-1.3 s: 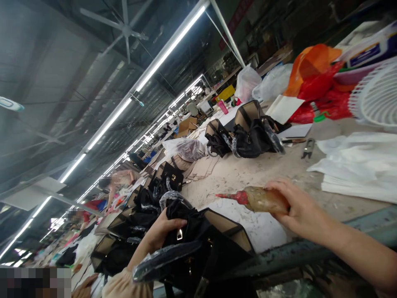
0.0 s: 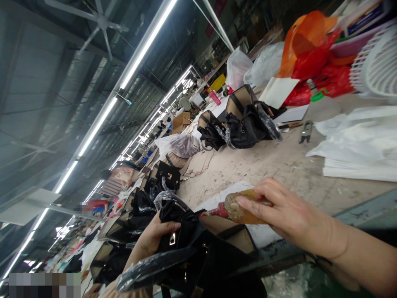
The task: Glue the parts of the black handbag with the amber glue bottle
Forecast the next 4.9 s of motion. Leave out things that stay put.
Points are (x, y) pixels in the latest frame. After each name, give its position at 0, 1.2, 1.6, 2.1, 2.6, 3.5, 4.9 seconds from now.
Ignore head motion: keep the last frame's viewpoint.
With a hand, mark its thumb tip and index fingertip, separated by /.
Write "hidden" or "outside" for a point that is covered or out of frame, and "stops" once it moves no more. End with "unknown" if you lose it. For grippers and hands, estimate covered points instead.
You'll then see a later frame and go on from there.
right hand: (262, 207)/(238, 201) (265, 205)/(239, 202) (266, 206)/(239, 201) (268, 205)/(239, 201) (269, 206)/(240, 199) (273, 210)/(237, 201) (275, 211)/(241, 201)

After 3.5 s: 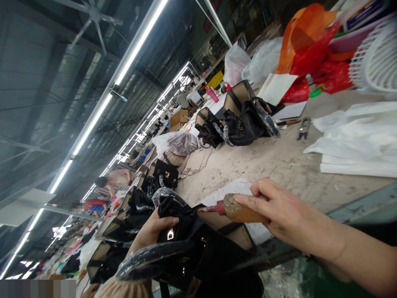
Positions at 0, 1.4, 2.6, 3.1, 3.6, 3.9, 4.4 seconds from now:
amber glue bottle with red nozzle: (241, 209) (246, 208) (251, 206) (255, 206) (255, 207) (249, 203) (258, 207)
right hand: (271, 207)/(235, 198) (273, 208)/(239, 198) (276, 206)/(242, 198) (279, 205)/(246, 201) (278, 208)/(244, 202) (272, 203)/(238, 193) (276, 205)/(248, 202)

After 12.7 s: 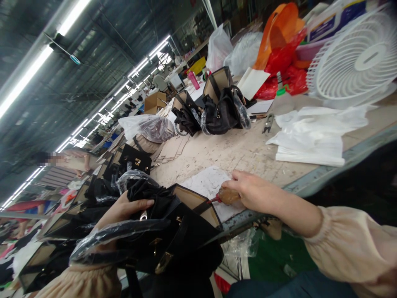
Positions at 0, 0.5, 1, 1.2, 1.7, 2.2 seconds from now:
black handbag: (171, 230) (159, 214) (151, 202) (157, 201) (169, 207) (193, 208)
amber glue bottle with red nozzle: (231, 195) (244, 165) (256, 152) (255, 157) (256, 163) (256, 163)
right hand: (239, 193)/(223, 190) (241, 168)/(238, 153) (247, 158)/(253, 147) (249, 161)/(258, 153) (252, 206)/(258, 207) (192, 240)/(195, 239)

